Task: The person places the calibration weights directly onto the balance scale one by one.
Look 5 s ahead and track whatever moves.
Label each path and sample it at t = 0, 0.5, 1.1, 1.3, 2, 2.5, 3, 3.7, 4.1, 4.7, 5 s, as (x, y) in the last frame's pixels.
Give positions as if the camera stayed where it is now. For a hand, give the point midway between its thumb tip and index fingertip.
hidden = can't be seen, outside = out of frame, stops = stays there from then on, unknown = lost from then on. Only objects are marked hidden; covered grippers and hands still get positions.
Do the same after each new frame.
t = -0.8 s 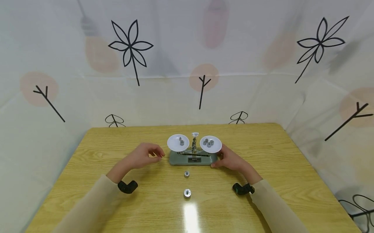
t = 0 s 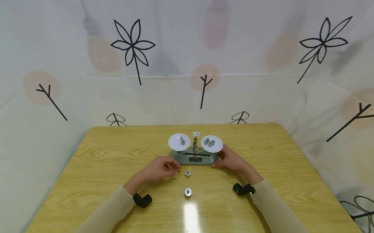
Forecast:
medium steel calibration weight: (188, 173) (188, 173) (188, 175) (188, 175) (187, 175) (186, 176) (186, 174) (182, 169) (179, 166) (173, 159) (171, 156)
left hand: (184, 172) (193, 175) (195, 177) (195, 177) (194, 178) (193, 178) (193, 177) (188, 172) (185, 169) (180, 162) (177, 158)

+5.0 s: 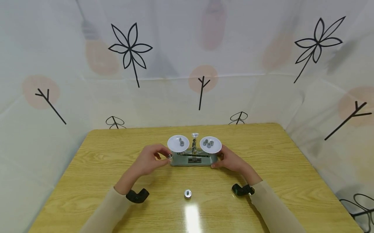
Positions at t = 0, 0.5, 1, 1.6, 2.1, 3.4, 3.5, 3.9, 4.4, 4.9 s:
medium steel calibration weight: (170, 157) (169, 151) (170, 144) (173, 142) (175, 143) stops
left hand: (176, 159) (174, 152) (176, 146) (178, 145) (181, 145) (178, 144) (178, 145) (176, 151) (178, 165) (184, 180)

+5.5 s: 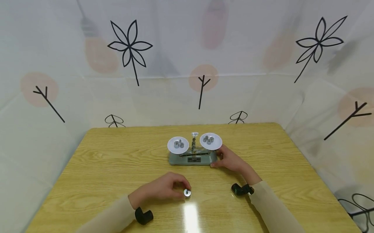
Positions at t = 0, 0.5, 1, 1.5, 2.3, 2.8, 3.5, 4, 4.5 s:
large steel calibration weight: (187, 193) (187, 193) (186, 193) (184, 190) (178, 177) (174, 166) (174, 153) (175, 149) (176, 148)
left hand: (194, 195) (194, 197) (193, 197) (190, 193) (184, 180) (180, 170) (181, 156) (182, 152) (182, 150)

